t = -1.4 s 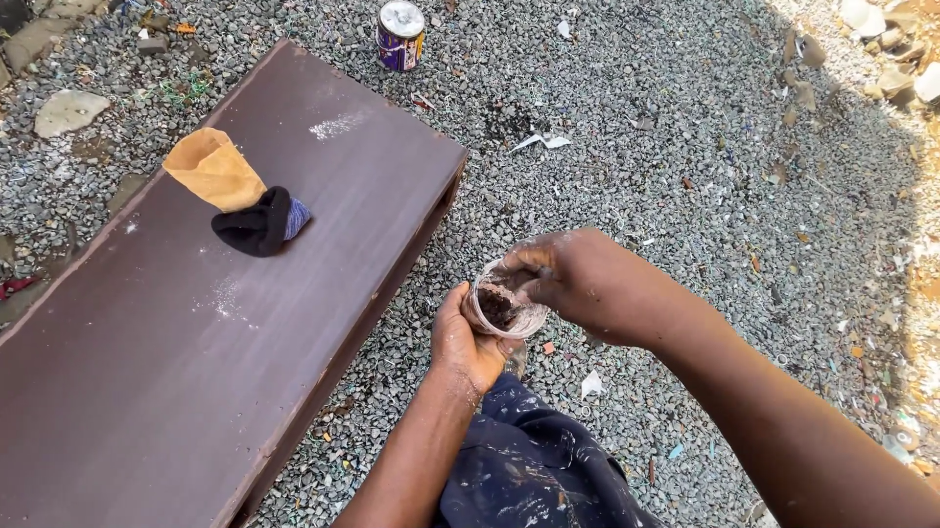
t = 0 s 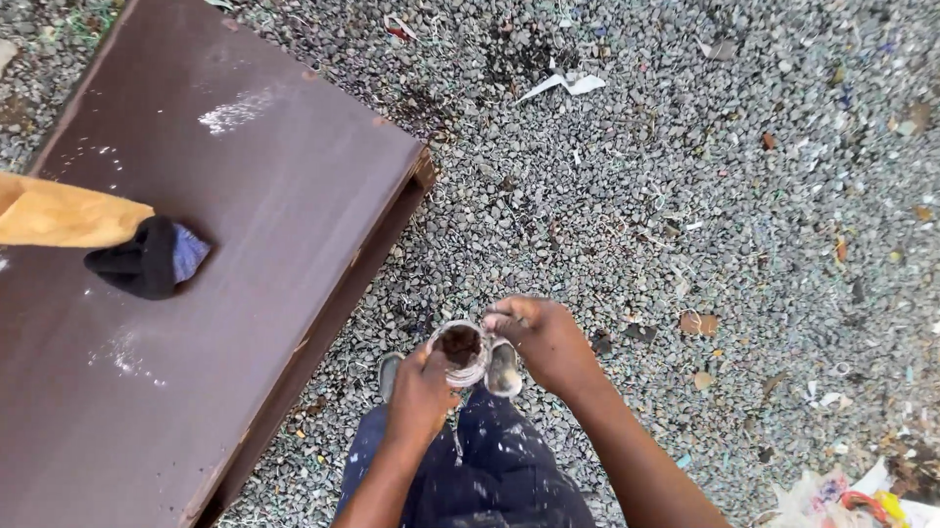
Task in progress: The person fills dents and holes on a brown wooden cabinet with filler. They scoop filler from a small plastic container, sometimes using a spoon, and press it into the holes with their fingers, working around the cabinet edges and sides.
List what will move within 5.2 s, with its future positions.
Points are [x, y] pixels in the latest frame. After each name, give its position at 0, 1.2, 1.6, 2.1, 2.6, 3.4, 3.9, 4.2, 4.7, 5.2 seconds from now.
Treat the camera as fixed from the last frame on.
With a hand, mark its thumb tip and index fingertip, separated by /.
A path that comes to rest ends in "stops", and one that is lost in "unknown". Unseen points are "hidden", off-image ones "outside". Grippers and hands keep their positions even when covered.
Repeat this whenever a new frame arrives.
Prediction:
small clear plastic container of brown filler: [460, 352] [395, 250] [397, 256] [388, 261] [375, 263] [370, 269] [369, 303] [365, 332] [356, 314] [346, 311]
clear plastic spoon: hidden [382, 242] [380, 246] [370, 251] [357, 251] [355, 256] [353, 291] [348, 320] [341, 301] [330, 298]
small whitish plastic filler applicator: hidden [419, 218] hidden hidden hidden [395, 262] [399, 296] [400, 290] [392, 286] [385, 281]
left hand: [441, 355]/[448, 347] [397, 257]/[399, 257] [394, 258]/[397, 259] [387, 265]/[393, 267] [374, 270]/[384, 272] [370, 272]/[377, 278] [368, 312]/[373, 306] [362, 335]/[375, 338] [353, 321]/[357, 320] [347, 321]/[354, 320]
right hand: [488, 327]/[481, 333] [423, 210]/[425, 204] [421, 207]/[425, 201] [423, 203]/[428, 196] [416, 204]/[420, 200] [397, 258]/[402, 253] [398, 284]/[401, 279] [399, 281]/[397, 278] [389, 261]/[391, 256] [382, 261]/[387, 256]

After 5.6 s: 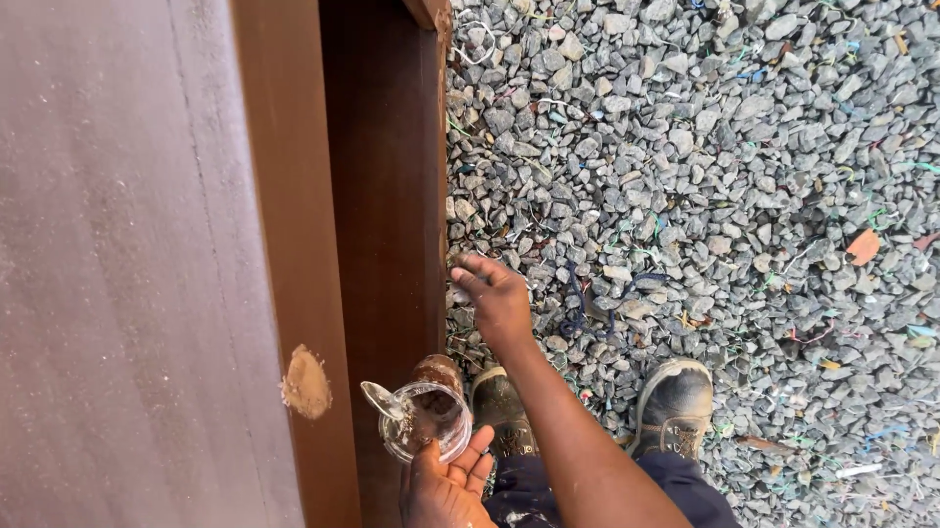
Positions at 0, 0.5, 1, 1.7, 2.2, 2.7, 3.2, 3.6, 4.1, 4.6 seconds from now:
small clear plastic container of brown filler: [427, 412] [440, 475] outside outside outside outside outside outside outside outside
clear plastic spoon: [385, 402] [409, 454] outside outside [421, 527] outside outside outside outside outside
small whitish plastic filler applicator: [460, 293] [512, 395] [532, 523] [458, 424] [449, 426] [455, 451] [460, 476] [464, 496] outside outside
left hand: [437, 429]/[448, 413] [438, 493]/[445, 481] outside outside outside outside outside outside outside outside
right hand: [463, 273]/[461, 264] [503, 373]/[496, 375] [512, 505]/[503, 485] [456, 412]/[454, 397] [450, 412]/[448, 403] [437, 418]/[435, 409] [433, 435]/[430, 425] [459, 483]/[454, 471] outside outside

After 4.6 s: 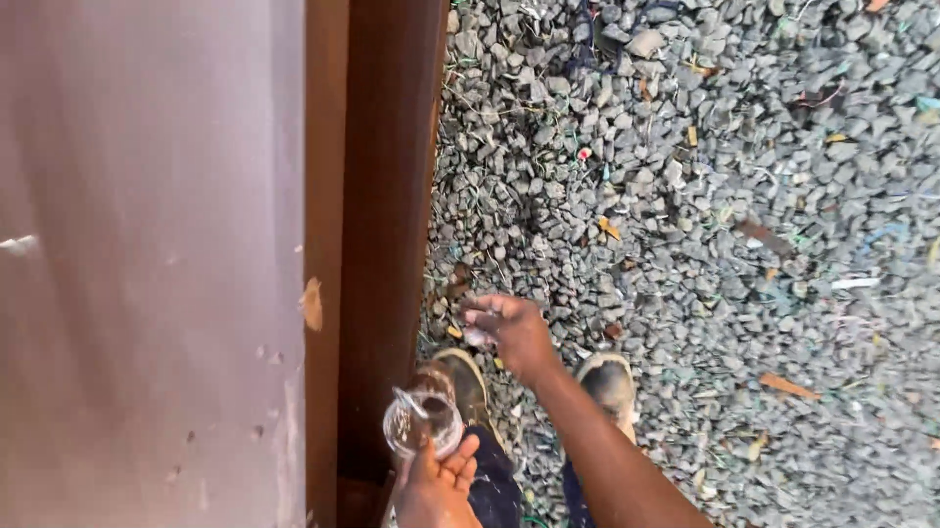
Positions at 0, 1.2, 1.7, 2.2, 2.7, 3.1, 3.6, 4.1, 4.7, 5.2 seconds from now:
small clear plastic container of brown filler: [423, 417] [406, 382] [401, 385] [396, 375] [397, 370] [396, 370] [397, 377] [404, 460] outside outside
clear plastic spoon: [410, 403] [405, 382] [400, 383] [397, 370] [397, 366] [393, 366] [402, 366] [428, 434] outside outside
small whitish plastic filler applicator: [476, 334] [424, 275] [424, 279] [425, 282] [425, 286] [435, 309] [449, 342] [489, 440] outside [433, 456]
left hand: [424, 437]/[423, 423] [402, 398]/[404, 392] [398, 398]/[398, 396] [392, 389]/[391, 383] [398, 381]/[396, 375] [395, 380]/[395, 376] [400, 393]/[403, 388] [394, 489]/[407, 484] outside outside
right hand: [463, 311]/[461, 302] [422, 257]/[422, 250] [418, 266]/[421, 252] [416, 290]/[420, 274] [418, 277]/[419, 266] [405, 283]/[404, 275] [445, 326]/[440, 320] [470, 434]/[469, 412] outside [432, 440]/[429, 430]

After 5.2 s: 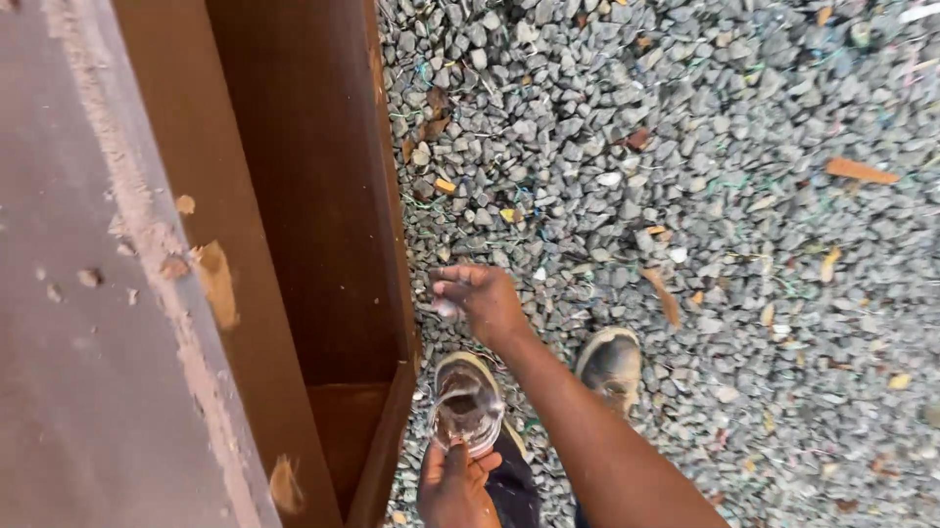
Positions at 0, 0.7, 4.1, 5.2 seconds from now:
small clear plastic container of brown filler: [466, 412] [439, 391] outside outside
clear plastic spoon: [489, 405] [433, 384] outside outside
small whitish plastic filler applicator: [445, 307] [411, 261] hidden hidden
left hand: [456, 434]/[456, 430] [426, 409]/[428, 399] outside outside
right hand: [439, 285]/[434, 277] [405, 241]/[397, 233] outside unknown

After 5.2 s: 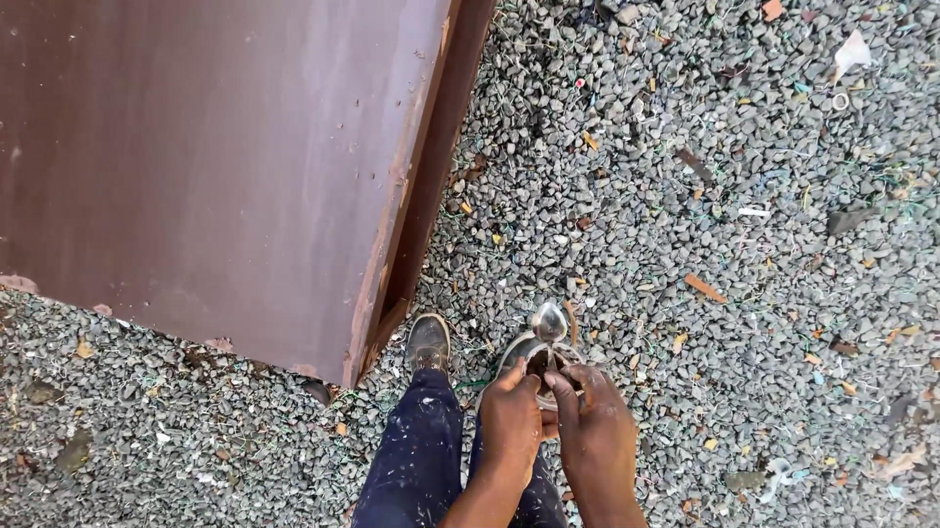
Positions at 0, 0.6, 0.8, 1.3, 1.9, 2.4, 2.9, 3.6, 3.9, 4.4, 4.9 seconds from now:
small clear plastic container of brown filler: [538, 373] [546, 388] [546, 396] [483, 400] [422, 375] [421, 352] [414, 351] [407, 358] [416, 353] [418, 354] [415, 361]
clear plastic spoon: [549, 323] [554, 334] [550, 339] [487, 354] [411, 343] [435, 367] [436, 375] [423, 384] [431, 369] [431, 365] [413, 357]
small whitish plastic filler applicator: hidden hidden hidden hidden [451, 367] [437, 310] [420, 300] [421, 301] [421, 302] [423, 290] hidden
left hand: [537, 379]/[524, 357] [543, 388]/[551, 367] [539, 399]/[546, 382] [473, 408]/[489, 403] [412, 381]/[422, 385] [409, 353]/[404, 344] stops
right hand: [556, 377]/[563, 376] [558, 383]/[558, 382] [557, 396]/[561, 382] [491, 409]/[489, 397] [439, 365]/[434, 366] [439, 298]/[436, 295] [422, 288]/[419, 283] [421, 289]/[421, 282] [422, 293]/[417, 291] [423, 283]/[421, 278] [423, 284]/[422, 277]

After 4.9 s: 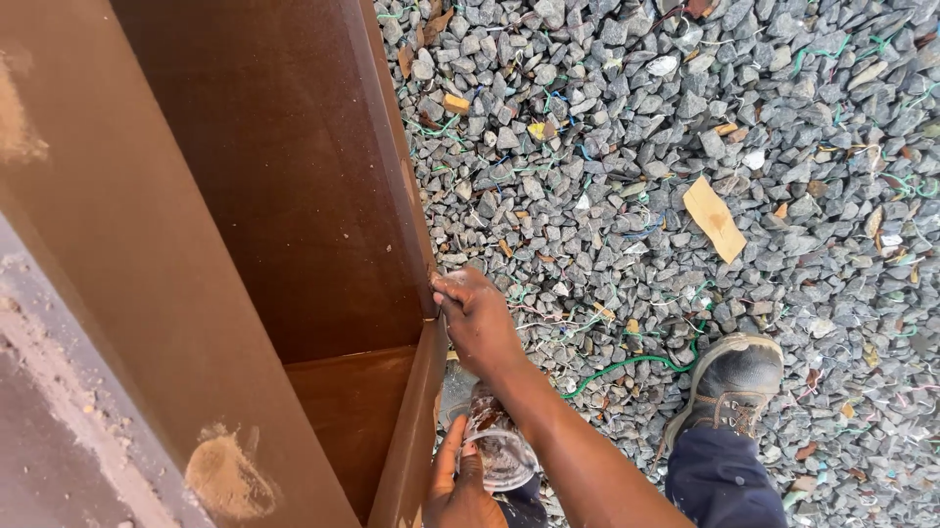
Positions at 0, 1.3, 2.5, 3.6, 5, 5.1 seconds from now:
right hand: [441, 293]/[433, 278] [454, 305]/[449, 294] [451, 308]/[443, 292] [455, 301]/[452, 299] [465, 302]/[460, 306] [461, 295]/[457, 297]

